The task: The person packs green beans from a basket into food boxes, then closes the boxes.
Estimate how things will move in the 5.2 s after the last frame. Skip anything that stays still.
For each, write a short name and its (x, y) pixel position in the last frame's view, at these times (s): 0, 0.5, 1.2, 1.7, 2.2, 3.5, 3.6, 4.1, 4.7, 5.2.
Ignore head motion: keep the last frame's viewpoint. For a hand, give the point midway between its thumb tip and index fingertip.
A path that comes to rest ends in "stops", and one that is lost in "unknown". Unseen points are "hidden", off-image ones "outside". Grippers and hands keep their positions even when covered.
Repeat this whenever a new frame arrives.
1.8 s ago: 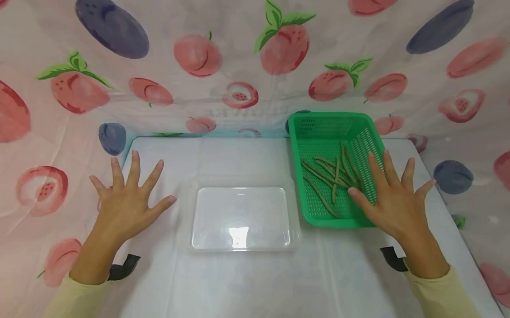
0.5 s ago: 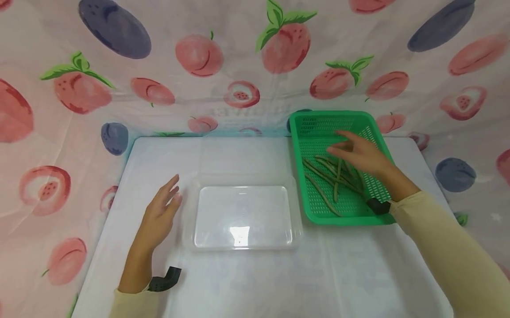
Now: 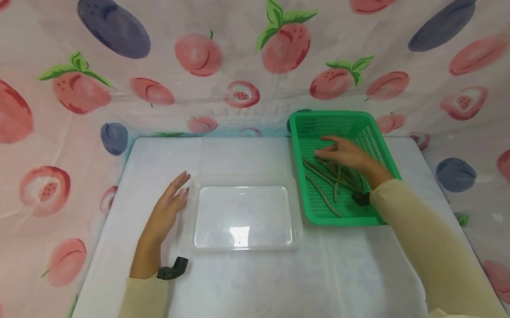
green bean: (324, 174) (324, 174) (324, 174) (324, 172) (324, 170) (322, 162) (319, 162) (308, 165) (283, 174) (262, 178)
right hand: (318, 145) (312, 154) (309, 162) (310, 164) (312, 159) (320, 144) (318, 145) (306, 152) (281, 161) (258, 166)

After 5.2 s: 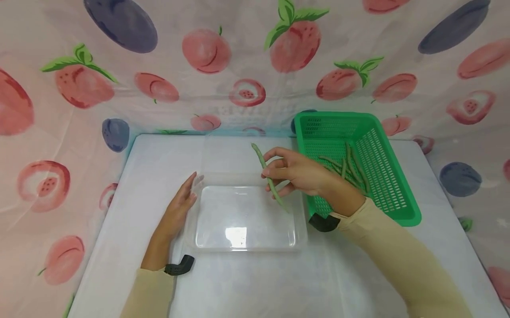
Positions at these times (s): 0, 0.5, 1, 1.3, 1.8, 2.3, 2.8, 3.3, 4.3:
green bean: (269, 178) (249, 182) (238, 185) (234, 187) (230, 191) (228, 192) (228, 194) (216, 214) (216, 214)
right hand: (264, 166) (244, 171) (232, 175) (228, 177) (223, 181) (221, 182) (221, 184) (226, 186) (294, 151)

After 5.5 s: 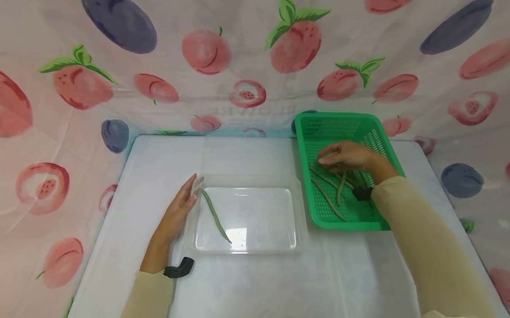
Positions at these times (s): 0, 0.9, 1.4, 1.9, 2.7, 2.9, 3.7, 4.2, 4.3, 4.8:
green bean: (326, 179) (326, 179) (327, 179) (330, 175) (326, 170) (318, 169) (294, 175) (280, 183) (278, 185) (261, 189)
right hand: (320, 159) (312, 170) (314, 168) (321, 157) (321, 153) (315, 155) (289, 162) (274, 167) (271, 169) (253, 174)

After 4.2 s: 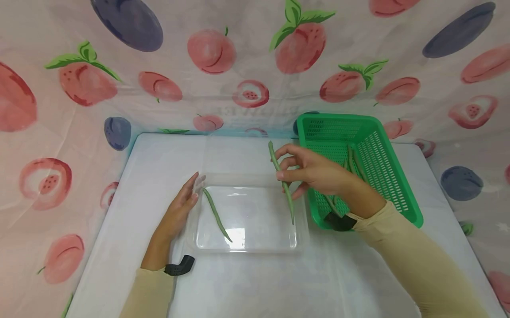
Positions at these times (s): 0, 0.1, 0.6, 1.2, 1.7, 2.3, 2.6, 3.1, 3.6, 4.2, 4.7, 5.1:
green bean: (284, 182) (282, 184) (265, 188) (249, 188) (239, 189) (235, 189) (234, 188) (236, 189) (231, 194) (223, 212) stops
right hand: (277, 167) (274, 168) (256, 173) (240, 175) (230, 177) (226, 177) (225, 177) (227, 177) (230, 178) (240, 178) (281, 157) (315, 154)

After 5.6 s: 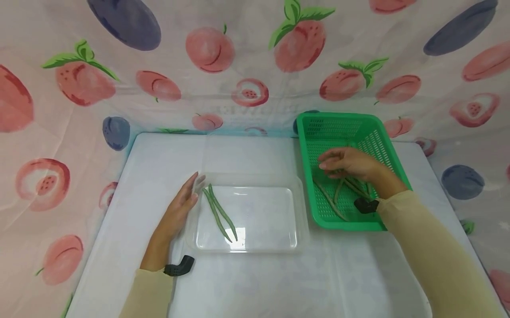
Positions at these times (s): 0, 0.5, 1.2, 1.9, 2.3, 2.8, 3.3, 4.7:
green bean: (330, 200) (330, 200) (330, 200) (329, 197) (332, 187) (333, 179) (318, 178) (273, 196)
right hand: (321, 164) (316, 172) (316, 181) (319, 179) (323, 167) (324, 155) (311, 160) (262, 176)

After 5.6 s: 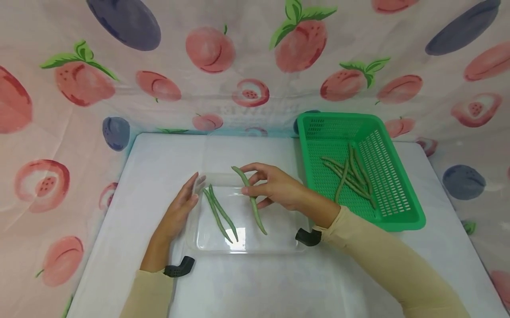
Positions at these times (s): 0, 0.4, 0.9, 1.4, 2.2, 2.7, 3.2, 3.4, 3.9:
green bean: (253, 200) (249, 200) (248, 200) (247, 200) (238, 210) stops
right hand: (241, 181) (239, 182) (237, 182) (237, 183) (238, 184) (277, 160) (329, 144) (339, 144) (346, 148)

